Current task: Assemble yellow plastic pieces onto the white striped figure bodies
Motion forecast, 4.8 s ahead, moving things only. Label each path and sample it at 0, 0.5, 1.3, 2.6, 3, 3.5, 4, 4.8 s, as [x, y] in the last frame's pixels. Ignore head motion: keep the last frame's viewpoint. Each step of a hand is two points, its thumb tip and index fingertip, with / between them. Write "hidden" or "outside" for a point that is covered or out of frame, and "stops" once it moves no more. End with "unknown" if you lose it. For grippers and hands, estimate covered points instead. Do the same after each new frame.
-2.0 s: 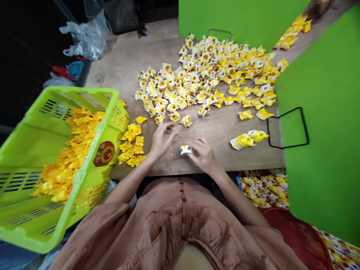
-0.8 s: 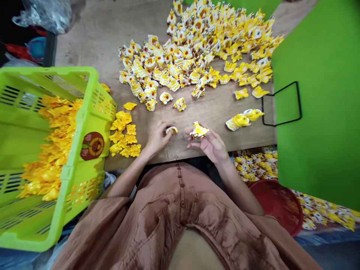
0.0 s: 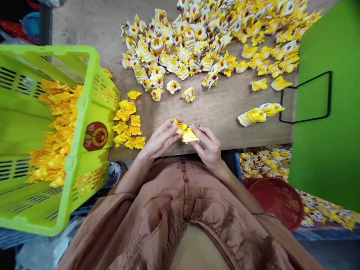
white striped figure body: [190, 136] [189, 143] [177, 143] [162, 141] [168, 137] [177, 141] [176, 147] [175, 154]
white and yellow figure head: [179, 127] [182, 128] [168, 132] [159, 132] [166, 128] [173, 133] hidden hidden
yellow plastic head shell: hidden hidden hidden [182, 122] [181, 122] [175, 128] [172, 135] [175, 140]
left hand: [180, 126]/[184, 121] [184, 134]/[188, 123] [170, 132]/[170, 124] [160, 130]/[164, 128] [161, 124]/[170, 125] [177, 132]/[176, 119] [174, 139]/[176, 122] [172, 147]/[178, 129]
right hand: [190, 142]/[190, 126] [193, 144]/[188, 132] [179, 149]/[174, 133] [186, 126]/[179, 126] [184, 124]/[181, 123] [179, 135]/[176, 137] [176, 142]/[170, 128] [173, 151]/[171, 131]

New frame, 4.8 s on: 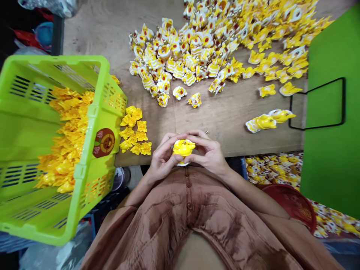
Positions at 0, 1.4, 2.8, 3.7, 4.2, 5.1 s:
white striped figure body: [183, 161] [256, 109] stops
yellow plastic head shell: [184, 148] [267, 105] stops
white striped figure body: [195, 100] [195, 100] [196, 101] [169, 139] [161, 138] [178, 124]
left hand: [182, 156]/[187, 137] [188, 142]/[191, 134] [171, 125]/[175, 123] [167, 140]/[169, 135] [157, 137]/[160, 134] [175, 119]/[176, 118]
right hand: [182, 159]/[179, 138] [175, 77]/[174, 82] [197, 102]/[197, 100] [180, 137]/[179, 125] [184, 105]/[178, 106] [209, 95]/[213, 79]

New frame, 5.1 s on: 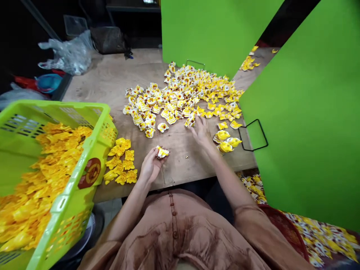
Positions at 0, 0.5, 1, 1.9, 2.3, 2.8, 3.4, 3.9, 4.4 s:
white striped figure body: [163, 152] [160, 157] [165, 155] [210, 147] [186, 150] [182, 153] [174, 163] stops
white and yellow figure head: hidden hidden hidden [191, 132] [173, 139] [171, 153] [166, 152] [168, 152] [169, 152]
left hand: [160, 148]/[161, 147] [156, 152]/[160, 150] [162, 148]/[167, 149] [196, 133]/[195, 129] [177, 144]/[176, 136] [175, 160]/[173, 148] [164, 153]/[168, 148] [168, 155]/[170, 147] [169, 156]/[171, 148]

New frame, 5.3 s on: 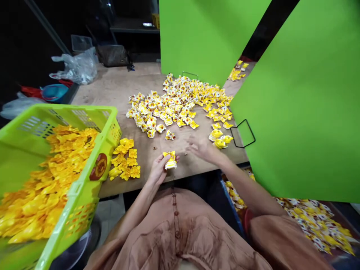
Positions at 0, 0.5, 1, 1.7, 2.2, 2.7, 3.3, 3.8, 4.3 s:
white striped figure body: [170, 163] [177, 152] [175, 152] [174, 149] [175, 151] stops
white and yellow figure head: [169, 155] [178, 144] [176, 146] [175, 143] [176, 145] stops
left hand: [172, 154]/[173, 153] [180, 141]/[179, 142] [176, 143]/[177, 146] [176, 141]/[178, 143] [177, 143]/[178, 145] [177, 143]/[179, 144] [176, 142]/[179, 143] [176, 143]/[178, 144] [177, 144]/[179, 146]
right hand: [184, 149]/[178, 140] [203, 107]/[199, 96] [213, 94]/[215, 92] [172, 109]/[165, 103] [198, 89]/[199, 85] unknown

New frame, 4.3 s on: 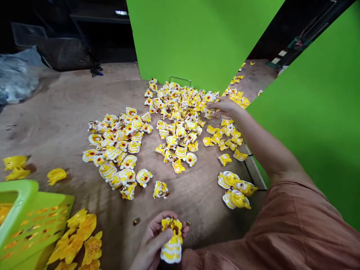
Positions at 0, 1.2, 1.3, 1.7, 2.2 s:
white striped figure body: [171, 250] [172, 246] [173, 246] [177, 257] outside
white and yellow figure head: [172, 227] [173, 223] [173, 223] [178, 237] outside

